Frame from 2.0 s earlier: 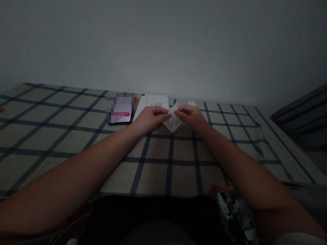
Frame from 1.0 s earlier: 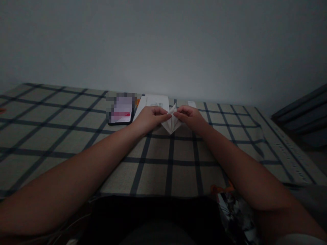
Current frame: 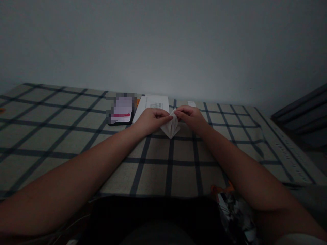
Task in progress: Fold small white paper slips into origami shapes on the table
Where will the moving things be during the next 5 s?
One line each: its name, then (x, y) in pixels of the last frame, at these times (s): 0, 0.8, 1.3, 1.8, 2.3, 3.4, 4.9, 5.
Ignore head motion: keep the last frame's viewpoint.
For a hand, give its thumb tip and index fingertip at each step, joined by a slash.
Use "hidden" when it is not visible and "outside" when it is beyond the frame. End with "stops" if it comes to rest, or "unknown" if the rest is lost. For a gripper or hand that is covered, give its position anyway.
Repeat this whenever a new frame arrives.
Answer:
folded white origami paper: (172, 125) (170, 129) (171, 129) (169, 127) (171, 123) (172, 115) stops
left hand: (173, 118)/(171, 121) (173, 117)/(171, 122) (173, 118)/(171, 122) (172, 116)/(171, 120) (171, 115)/(169, 116) (171, 113)/(171, 111) (172, 114)/(172, 115) (172, 114)/(172, 114)

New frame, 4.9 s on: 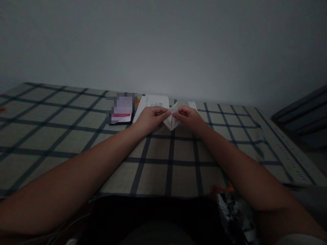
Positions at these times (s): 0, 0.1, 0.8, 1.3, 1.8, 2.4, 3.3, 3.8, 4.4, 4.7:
folded white origami paper: (172, 117) (172, 117) (173, 114) (173, 113) (173, 113) (173, 113) (171, 109) (170, 115) (170, 111) (170, 111)
right hand: (172, 114)/(174, 116) (172, 114)/(173, 115) (174, 111)/(175, 115) (174, 110)/(180, 115) (175, 110)/(178, 113) (172, 111)/(173, 112) (174, 107)/(174, 107) (171, 110)/(175, 114) (173, 109)/(173, 105) (173, 109)/(174, 110)

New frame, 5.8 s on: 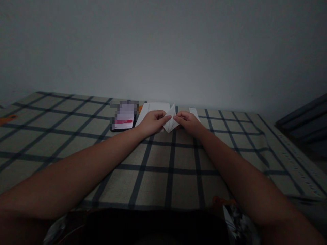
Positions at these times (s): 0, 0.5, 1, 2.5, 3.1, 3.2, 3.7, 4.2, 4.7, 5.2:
left hand: (172, 117)/(167, 123) (171, 116)/(166, 125) (173, 119)/(167, 124) (172, 117)/(166, 122) (171, 117)/(167, 119) (171, 117)/(167, 119) (169, 114)/(165, 118) (168, 110)/(167, 115) (169, 113)/(167, 118) (170, 113)/(167, 118)

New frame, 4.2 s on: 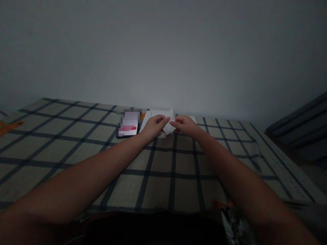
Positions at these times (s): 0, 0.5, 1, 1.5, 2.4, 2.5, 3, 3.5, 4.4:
folded white origami paper: (170, 124) (173, 124) (172, 124) (172, 124) (174, 120) (174, 120) (174, 120) (176, 120) (167, 123)
left hand: (171, 119)/(169, 123) (172, 121)/(169, 126) (172, 122)/(169, 126) (172, 121)/(167, 124) (173, 125)/(169, 133) (173, 125)/(169, 133) (174, 127)/(169, 134) (175, 128)/(172, 129) (167, 119)/(170, 117)
right hand: (169, 123)/(173, 127) (175, 124)/(177, 128) (175, 123)/(176, 127) (175, 124)/(177, 129) (175, 123)/(176, 127) (175, 124)/(176, 127) (175, 124)/(177, 128) (178, 122)/(181, 127) (171, 132)/(169, 128)

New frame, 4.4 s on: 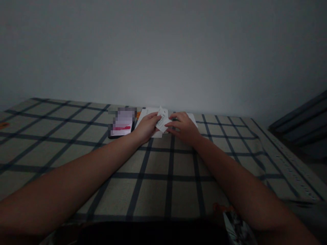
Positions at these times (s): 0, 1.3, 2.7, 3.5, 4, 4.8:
folded white origami paper: (163, 120) (169, 126) (162, 125) (165, 123) stops
left hand: (163, 117)/(166, 114) (170, 127)/(173, 123) unknown
right hand: (167, 131)/(166, 126) (171, 122)/(174, 126) (172, 125)/(165, 124) (170, 129)/(167, 125) (169, 125)/(168, 119) (170, 127)/(170, 120)

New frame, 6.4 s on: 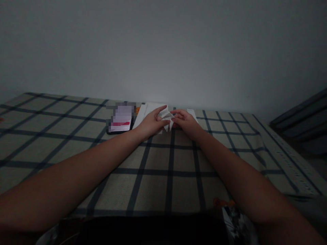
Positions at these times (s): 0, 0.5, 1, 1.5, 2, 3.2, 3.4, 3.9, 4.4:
left hand: (170, 122)/(167, 107) (171, 124)/(162, 104) (171, 125)/(164, 105) (171, 125)/(165, 106) (172, 124)/(165, 106) (173, 127)/(166, 106) (173, 128)/(167, 107) (173, 126)/(168, 107) (168, 115)/(167, 115)
right hand: (171, 119)/(170, 114) (171, 120)/(170, 114) (171, 120)/(171, 113) (171, 119)/(172, 112) (171, 119)/(171, 111) (170, 120)/(172, 110) (171, 120)/(173, 108) (170, 122)/(171, 105) (169, 125)/(170, 105)

